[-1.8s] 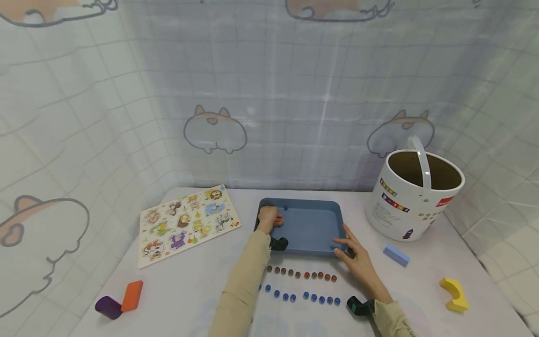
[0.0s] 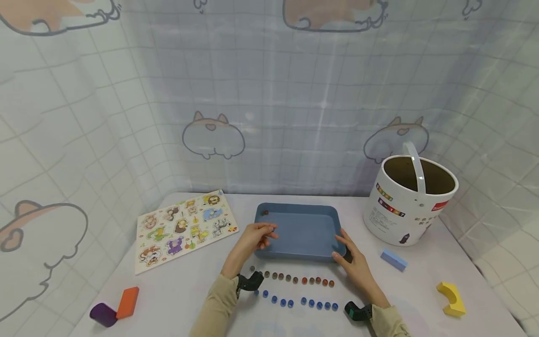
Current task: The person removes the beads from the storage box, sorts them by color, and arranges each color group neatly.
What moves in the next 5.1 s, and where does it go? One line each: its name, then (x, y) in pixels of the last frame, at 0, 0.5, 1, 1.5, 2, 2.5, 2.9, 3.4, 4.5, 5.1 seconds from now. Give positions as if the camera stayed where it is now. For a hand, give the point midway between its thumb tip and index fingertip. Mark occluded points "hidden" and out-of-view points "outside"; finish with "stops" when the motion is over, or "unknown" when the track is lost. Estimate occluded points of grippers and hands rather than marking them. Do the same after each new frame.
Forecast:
blue glass bead: hidden (250, 275) (251, 290) stops
left hand: (267, 228) (245, 271) (244, 292) (245, 243) (266, 210) (264, 215) (268, 215) (280, 210) (282, 220) (244, 236)

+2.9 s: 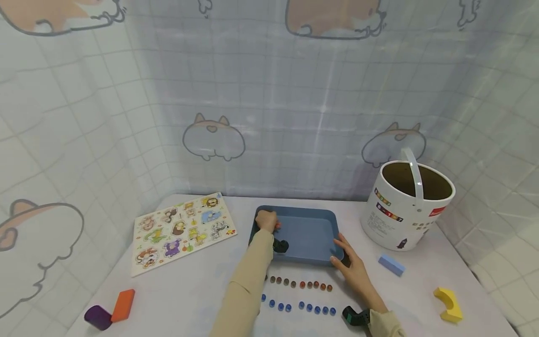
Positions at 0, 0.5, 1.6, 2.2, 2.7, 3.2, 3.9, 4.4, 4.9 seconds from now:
left hand: (267, 218) (279, 213) (280, 223) (242, 238) (236, 267) (236, 258) (264, 205) (263, 219) (269, 219)

